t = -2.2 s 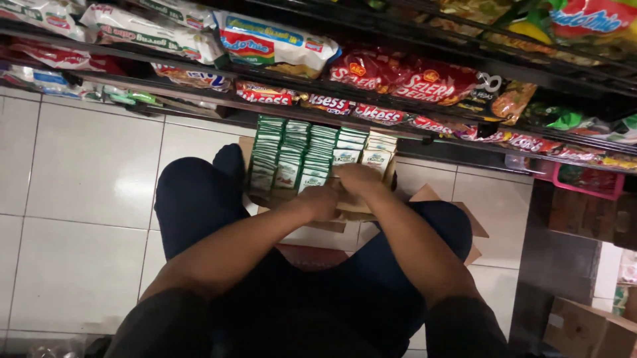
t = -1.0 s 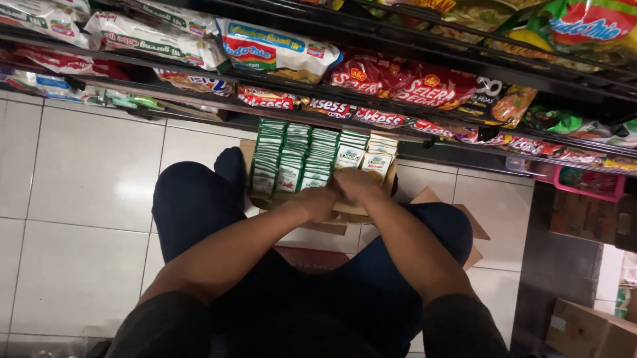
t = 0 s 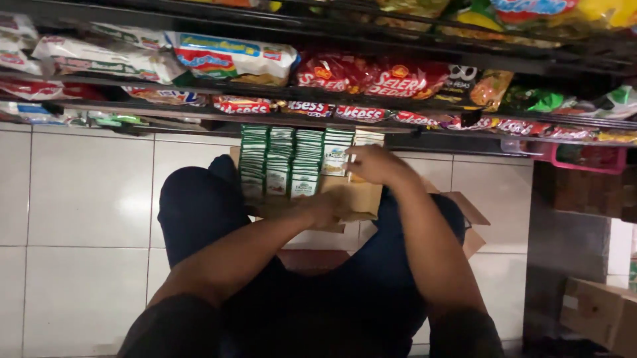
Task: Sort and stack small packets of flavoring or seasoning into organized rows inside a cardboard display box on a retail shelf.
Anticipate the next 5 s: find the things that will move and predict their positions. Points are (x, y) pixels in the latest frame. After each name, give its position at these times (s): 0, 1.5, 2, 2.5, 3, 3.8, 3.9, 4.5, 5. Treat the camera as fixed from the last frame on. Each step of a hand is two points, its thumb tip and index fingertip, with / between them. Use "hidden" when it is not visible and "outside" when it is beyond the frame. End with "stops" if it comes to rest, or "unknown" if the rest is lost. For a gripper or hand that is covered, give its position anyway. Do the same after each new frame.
green and white seasoning packet: hidden hidden hidden hidden (492, 201) (326, 165) (322, 170) (296, 197) (296, 197)
green and white seasoning packet: hidden hidden hidden hidden hidden (297, 161) (285, 149) (290, 149) (291, 151)
left hand: (338, 226)/(343, 208) (475, 230)/(480, 229) (471, 227)/(477, 226) (473, 229)/(480, 227) (458, 244)/(475, 224) (296, 172)/(292, 162) (284, 159)/(280, 151) (291, 159)/(283, 153) (292, 160)/(284, 153)
right hand: (345, 168)/(345, 153) (414, 242)/(420, 243) (418, 237)/(422, 240) (431, 237)/(440, 237) (489, 213)/(493, 217) (338, 159)/(344, 152) (336, 160)/(341, 156) (310, 199)/(308, 195) (311, 193)/(307, 186)

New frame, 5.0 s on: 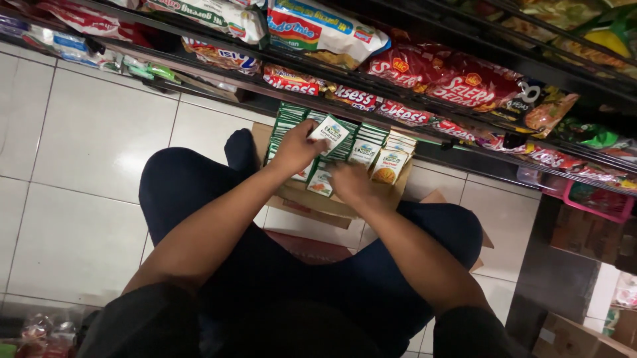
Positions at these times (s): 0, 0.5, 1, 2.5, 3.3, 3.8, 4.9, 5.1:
green and white seasoning packet: (328, 134) (336, 147) (330, 165) (322, 177) stops
left hand: (327, 143)/(319, 135) (333, 155)/(328, 142) (325, 169)/(321, 164) (318, 210)/(315, 200) (326, 207)/(337, 199) (326, 208)/(336, 195) (326, 209)/(332, 203) (325, 207)/(333, 196)
right hand: (333, 180)/(330, 172) (347, 145)/(351, 132) (341, 168)/(339, 161) (336, 180)/(332, 170) (337, 173)/(336, 169) (334, 169)/(337, 157) stops

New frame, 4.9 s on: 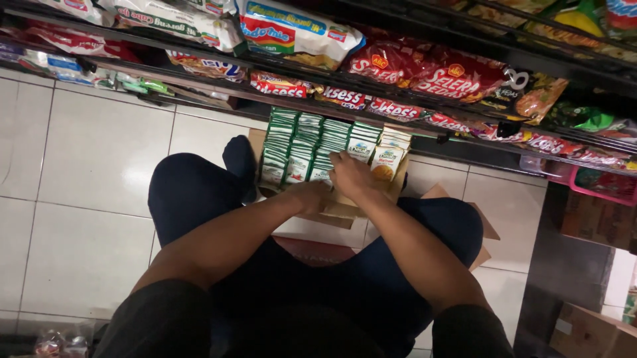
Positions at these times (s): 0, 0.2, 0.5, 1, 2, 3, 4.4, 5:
green and white seasoning packet: hidden hidden hidden hidden hidden hidden (523, 190) (330, 162)
left hand: (324, 210)/(331, 203) (324, 208)/(332, 197) (323, 208)/(331, 190) (325, 208)/(330, 200) (499, 243)/(486, 229) (509, 226)/(497, 217) (428, 221)/(437, 203) (310, 165)/(312, 162)
right hand: (331, 172)/(332, 154) (331, 172)/(332, 155) (329, 170)/(332, 154) (345, 159)/(350, 142) (458, 221)/(449, 214) (411, 228)/(413, 228) (500, 192)/(510, 182) (329, 166)/(331, 161)

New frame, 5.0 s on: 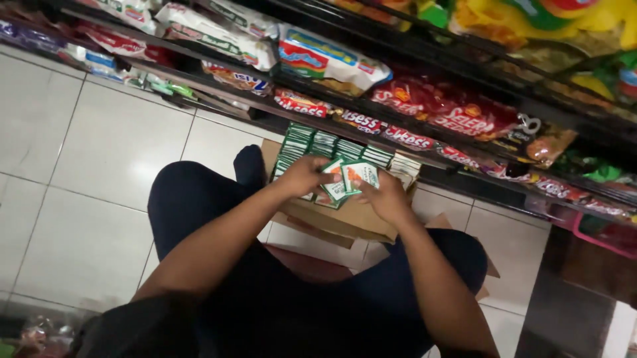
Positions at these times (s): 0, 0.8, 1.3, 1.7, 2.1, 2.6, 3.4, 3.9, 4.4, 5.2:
green and white seasoning packet: (360, 177) (327, 196) (326, 197) (329, 198) (332, 198) (332, 198) hidden hidden hidden hidden
green and white seasoning packet: (334, 180) (331, 148) (332, 151) (332, 150) (341, 158) (354, 166) (328, 199) (330, 199) hidden hidden
green and white seasoning packet: hidden hidden hidden hidden (323, 147) (324, 137) (338, 141) (350, 171) (330, 197) (331, 200)
left hand: (339, 178)/(340, 176) (327, 146)/(323, 136) (329, 147)/(327, 138) (329, 147)/(324, 136) (337, 156)/(330, 142) (324, 144)/(320, 128) (329, 147)/(323, 136) (343, 178)/(343, 165) (319, 193)/(318, 191) (330, 233)/(331, 222)
right hand: (356, 181)/(358, 177) (341, 204)/(338, 199) (339, 201)/(339, 200) (345, 194)/(342, 189) (360, 168)/(360, 164) (366, 169)/(374, 161) (339, 201)/(333, 196) (358, 173)/(363, 158) (339, 203)/(336, 198) (356, 189)/(353, 187)

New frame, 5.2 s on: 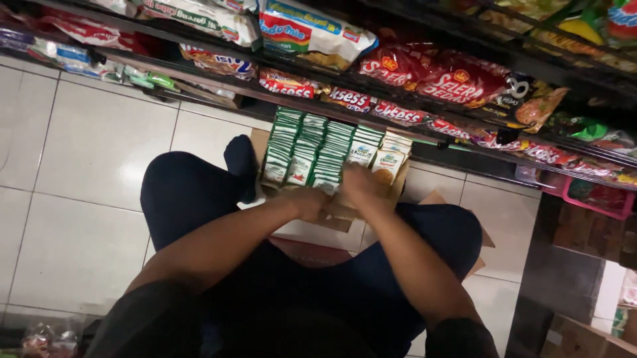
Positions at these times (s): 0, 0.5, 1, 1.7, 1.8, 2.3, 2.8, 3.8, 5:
left hand: (327, 219)/(327, 208) (330, 217)/(327, 205) (326, 217)/(313, 208) (319, 213)/(325, 207) (318, 214)/(330, 202) (327, 210)/(329, 201) (327, 215)/(320, 207) (469, 253)/(480, 247) (511, 247)/(509, 237)
right hand: (348, 172)/(346, 171) (337, 193)/(338, 185) (328, 204)/(341, 200) (328, 212)/(339, 206) (331, 208)/(339, 204) (333, 204)/(336, 204) (338, 203)/(343, 200) (492, 229)/(472, 213) (457, 232)/(472, 234)

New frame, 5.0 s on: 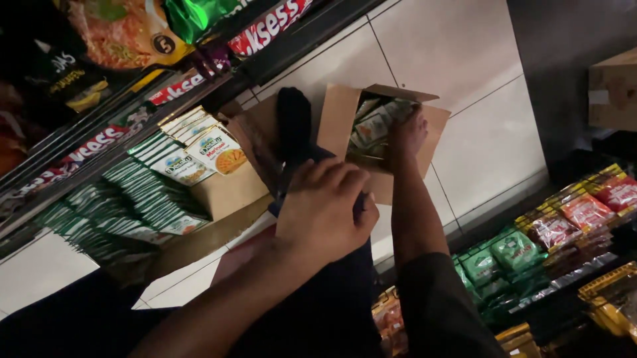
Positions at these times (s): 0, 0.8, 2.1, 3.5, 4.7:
green and white seasoning packet: hidden (378, 118) (133, 224) (195, 218) hidden
green and white seasoning packet: hidden hidden (65, 224) (146, 232) (181, 227)
left hand: (368, 197)/(361, 182) (330, 247)/(332, 230) (71, 241)/(91, 232) (140, 244)/(143, 230) (176, 241)/(180, 223)
right hand: (396, 117)/(415, 105) (401, 127)/(398, 115) (142, 220)/(144, 210) (195, 210)/(194, 194) (199, 230)/(195, 219)

